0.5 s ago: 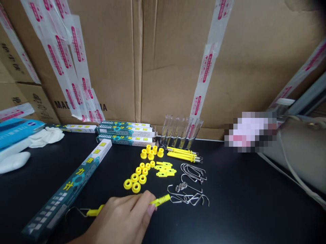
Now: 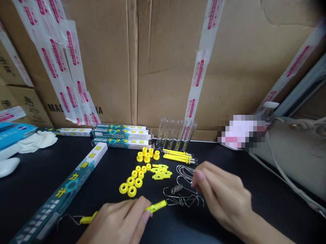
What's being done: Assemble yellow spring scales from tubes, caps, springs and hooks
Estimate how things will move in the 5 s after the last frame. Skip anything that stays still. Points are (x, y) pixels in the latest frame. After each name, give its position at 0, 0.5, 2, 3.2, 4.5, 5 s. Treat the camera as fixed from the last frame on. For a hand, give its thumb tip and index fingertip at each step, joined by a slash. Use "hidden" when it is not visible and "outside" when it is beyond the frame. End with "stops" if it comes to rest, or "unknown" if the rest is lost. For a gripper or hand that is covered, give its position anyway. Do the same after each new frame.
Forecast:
yellow spring rod with hook: (117, 216) (117, 220) (119, 218) (147, 216) (151, 218) (162, 208)
left hand: (146, 209)/(148, 215) (146, 215)/(152, 222) (155, 216)/(150, 216) (142, 214)/(151, 209) (152, 213)/(163, 194) (191, 232)/(195, 199)
right hand: (195, 172)/(196, 191) (187, 147)/(191, 139) (156, 218)/(157, 207) (184, 174)/(178, 168) (182, 171)/(175, 169) (182, 176)/(174, 173)

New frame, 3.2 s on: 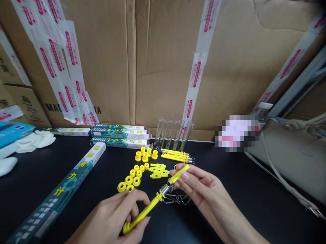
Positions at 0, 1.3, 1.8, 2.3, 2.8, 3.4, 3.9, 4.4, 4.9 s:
yellow spring rod with hook: (144, 213) (148, 215) (158, 205) (164, 202) (171, 197) (171, 192) (166, 192) (169, 188) (167, 193)
left hand: (140, 211)/(148, 206) (149, 210)/(160, 191) (186, 228)/(191, 196) (150, 205)/(155, 180) (151, 224)/(162, 215) (149, 227)/(160, 209) unknown
right hand: (181, 172)/(175, 167) (178, 169)/(172, 168) (179, 174)/(171, 171) (187, 158)/(180, 158) (192, 158)/(188, 154) (193, 159)/(189, 155) (192, 159)/(186, 157) (193, 160)/(186, 156) (193, 158)/(185, 154)

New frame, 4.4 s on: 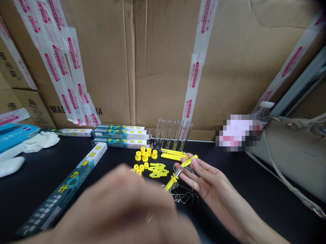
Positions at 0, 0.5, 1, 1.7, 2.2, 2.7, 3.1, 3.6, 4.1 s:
yellow spring rod with hook: (167, 187) (165, 192) (166, 191) (164, 192) (165, 186) (171, 180) (164, 197) (160, 217) (158, 224)
clear plastic tube: (159, 133) (159, 133) (154, 130) (135, 120) (132, 183) (131, 193) (131, 200) (130, 197) (142, 146)
left hand: (129, 179)/(144, 189) (157, 137)/(157, 130) unknown
right hand: (190, 160)/(184, 156) (190, 157)/(183, 154) (191, 157)/(184, 154) (190, 157)/(185, 160) (191, 154)/(189, 154) (201, 149)/(199, 149) (188, 156)/(183, 157) (178, 166)/(168, 162) (173, 171)/(167, 162)

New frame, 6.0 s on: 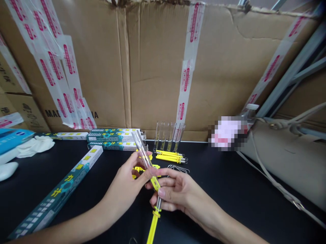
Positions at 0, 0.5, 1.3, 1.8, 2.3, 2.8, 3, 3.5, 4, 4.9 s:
yellow spring rod with hook: (152, 229) (156, 219) (154, 196) (154, 188) (153, 190) (159, 195) (158, 196) (159, 194) (160, 202) (151, 201)
clear plastic tube: (145, 157) (158, 153) (182, 139) (183, 151) (183, 155) (174, 183) (167, 186) (177, 190) (183, 201) (173, 197)
left hand: (157, 165)/(152, 155) (148, 197)/(143, 174) (147, 212)/(156, 200) (146, 205)/(143, 207) (143, 209)/(142, 209) (149, 217)/(143, 211) (147, 219)/(136, 213) (146, 212)/(139, 207) (148, 212)/(143, 217) (138, 204)/(143, 210)
right hand: (155, 190)/(151, 177) (160, 184)/(155, 176) (172, 166)/(169, 156) (171, 169)/(166, 161) (166, 177)/(162, 168) (153, 198)/(146, 190) (151, 203)/(150, 189) (147, 201)/(157, 194) (147, 214)/(156, 204) (150, 208)/(148, 193)

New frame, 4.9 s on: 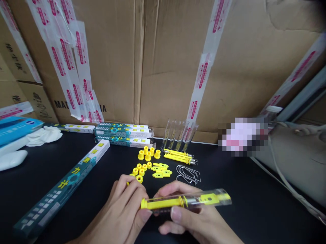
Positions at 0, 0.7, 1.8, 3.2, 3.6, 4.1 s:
yellow spring rod with hook: (164, 203) (151, 208) (149, 218) (144, 220) (149, 223) (139, 221)
clear plastic tube: (188, 201) (171, 210) (161, 206) (159, 206) (160, 209) (166, 193)
right hand: (167, 212)/(161, 194) (173, 225)/(172, 210) (182, 182)/(178, 168) (179, 188)/(172, 179) (184, 179)/(174, 173) (188, 169)/(180, 162)

